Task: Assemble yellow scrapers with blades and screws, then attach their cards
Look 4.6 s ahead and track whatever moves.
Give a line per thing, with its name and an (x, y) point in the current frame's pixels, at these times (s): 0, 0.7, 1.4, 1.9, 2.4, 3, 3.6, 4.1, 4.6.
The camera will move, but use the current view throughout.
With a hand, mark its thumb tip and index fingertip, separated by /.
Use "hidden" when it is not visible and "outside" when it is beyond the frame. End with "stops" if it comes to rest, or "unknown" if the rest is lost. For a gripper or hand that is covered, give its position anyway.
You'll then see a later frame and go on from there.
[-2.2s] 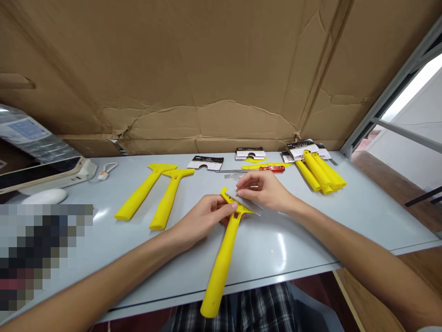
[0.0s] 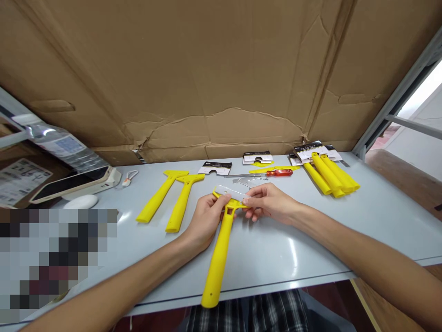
yellow scraper handle: (221, 249) (241, 239) (248, 233) (256, 233) (258, 233) (259, 232) (259, 233) (258, 232) (254, 237)
metal scraper blade: (232, 194) (239, 190) (238, 188) (242, 188) (243, 190) (242, 189) (242, 190) (242, 190) (238, 193)
left hand: (238, 193)/(233, 206) (233, 187)/(230, 195) (233, 183)/(232, 196) (235, 192)/(228, 182) (235, 193)/(224, 184) (233, 192)/(219, 187) (235, 195)/(232, 201) (234, 195)/(232, 201) (241, 198)/(234, 202)
right hand: (237, 203)/(243, 204) (248, 188)/(249, 194) (245, 189)/(256, 195) (247, 188)/(258, 196) (254, 192)/(256, 194) (252, 189)/(251, 194) (251, 192)/(255, 196) (251, 192)/(255, 196) (249, 194)/(249, 200)

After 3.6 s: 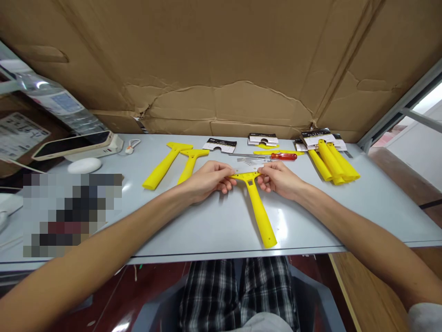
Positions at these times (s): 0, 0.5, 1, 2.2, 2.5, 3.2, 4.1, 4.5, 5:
yellow scraper handle: (259, 208) (258, 208) (255, 212) (257, 206) (258, 202) (264, 199) (266, 199) (267, 198) (259, 208)
yellow blade cover plate: (264, 152) (264, 152) (264, 152) (264, 152) (264, 152) (266, 152) (236, 149) (232, 165) (236, 168)
left hand: (239, 172)/(236, 178) (238, 173)/(236, 178) (245, 176)/(238, 179) (236, 169)/(235, 170) (222, 151)/(222, 148) (258, 153)/(255, 152) (225, 150)/(225, 147) (224, 172)/(228, 167) (236, 175)/(232, 182)
right hand: (255, 171)/(258, 175) (255, 171)/(258, 176) (253, 173)/(253, 178) (257, 168)/(259, 174) (258, 167)/(261, 172) (261, 168)/(264, 171) (261, 166)/(265, 169) (263, 164)/(263, 167) (252, 170)/(254, 175)

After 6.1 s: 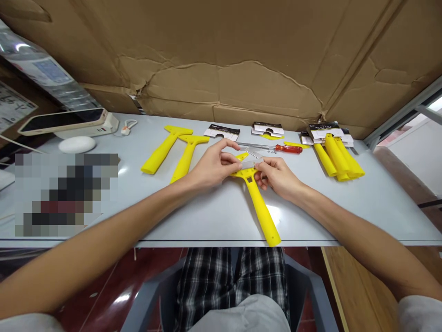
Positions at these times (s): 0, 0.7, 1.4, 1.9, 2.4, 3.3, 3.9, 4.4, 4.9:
yellow scraper handle: (260, 206) (269, 188) stops
metal scraper blade: (248, 164) (257, 150) stops
yellow blade cover plate: (240, 158) (236, 159) (227, 151) (230, 154) (225, 168) (221, 166) (223, 170) (226, 158) (229, 154)
left hand: (244, 167)/(240, 152) (231, 160)/(233, 156) (230, 155)/(225, 154) (234, 157)/(234, 146) (232, 168)/(232, 169) (229, 167)/(232, 167) (230, 171)/(231, 175) (229, 166)/(228, 166) (235, 154)/(233, 162)
right hand: (252, 167)/(253, 172) (264, 155)/(271, 156) (264, 156)/(271, 156) (264, 156)/(270, 158) stops

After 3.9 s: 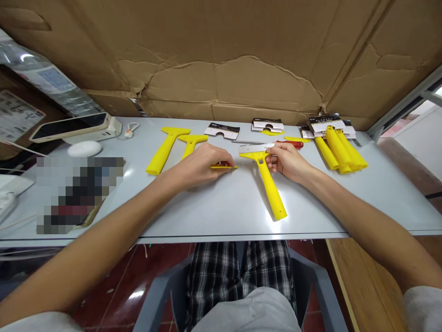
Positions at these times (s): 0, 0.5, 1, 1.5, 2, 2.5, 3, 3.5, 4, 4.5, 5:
metal scraper blade: (256, 148) (256, 148) (256, 148) (256, 148) (257, 148) (256, 147) (260, 142) (264, 143) hidden hidden hidden
yellow blade cover plate: (223, 167) (225, 155) (227, 151) (225, 142) (237, 142) (245, 156) (240, 169) (256, 147) (257, 143) (261, 146) (259, 146)
left hand: (231, 168)/(233, 172) (230, 163)/(229, 163) (235, 151)/(234, 159) (226, 141)/(226, 137) (225, 141)/(230, 140) (235, 147)/(235, 149) (242, 157)/(239, 162) (249, 137)/(248, 143) (248, 141)/(244, 139) (249, 146)/(245, 140) (250, 145)/(247, 144)

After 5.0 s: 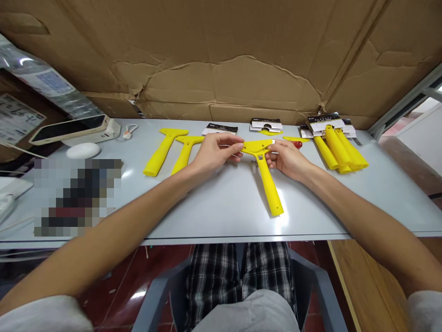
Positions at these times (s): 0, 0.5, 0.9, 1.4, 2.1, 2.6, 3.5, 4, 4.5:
yellow scraper handle: (269, 182) (270, 184) (271, 186) (272, 186) (272, 186) (270, 186) (269, 181) (266, 184) (260, 187)
yellow blade cover plate: (257, 146) (257, 148) (257, 150) (257, 150) (255, 151) (254, 152) (234, 147) (232, 140) (231, 139)
left hand: (248, 145)/(244, 144) (248, 150)/(247, 148) (250, 152)/(249, 149) (249, 153)/(250, 149) (245, 147)/(249, 152) (248, 146)/(250, 152) (233, 143)/(235, 144) (252, 151)/(233, 156) (246, 150)/(230, 153)

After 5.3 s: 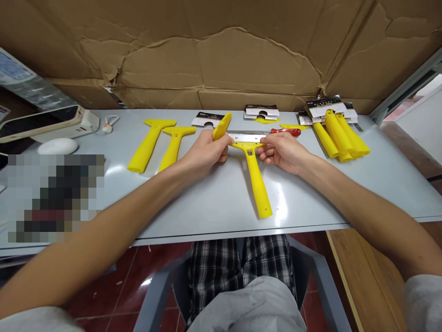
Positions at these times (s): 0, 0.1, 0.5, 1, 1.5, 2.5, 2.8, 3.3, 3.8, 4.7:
yellow scraper handle: (257, 179) (257, 179) (261, 175) (260, 177) (260, 179) (259, 175) (259, 177) (258, 174) (261, 173) (271, 152)
metal scraper blade: (247, 137) (247, 138) (248, 135) hidden hidden hidden hidden hidden (251, 130) (265, 110)
yellow blade cover plate: (222, 126) (223, 127) (225, 121) (245, 139) (249, 141) (247, 139) (247, 140) (246, 139) (249, 138) (266, 119)
left hand: (238, 142)/(221, 144) (238, 142)/(221, 144) (236, 124)/(226, 139) (238, 135)/(237, 132) (241, 141)/(238, 137) (234, 139)/(233, 142) (235, 141)/(234, 143) (234, 140)/(234, 142) (237, 139)/(234, 142) (225, 144)/(227, 146)
right hand: (258, 141)/(260, 142) (258, 141)/(260, 141) (261, 136)/(264, 137) (260, 139)/(261, 140) (260, 142)/(257, 142) (259, 133)/(263, 138) (257, 137)/(259, 143) (256, 136)/(257, 145) (260, 138)/(264, 141) (276, 124)/(276, 129)

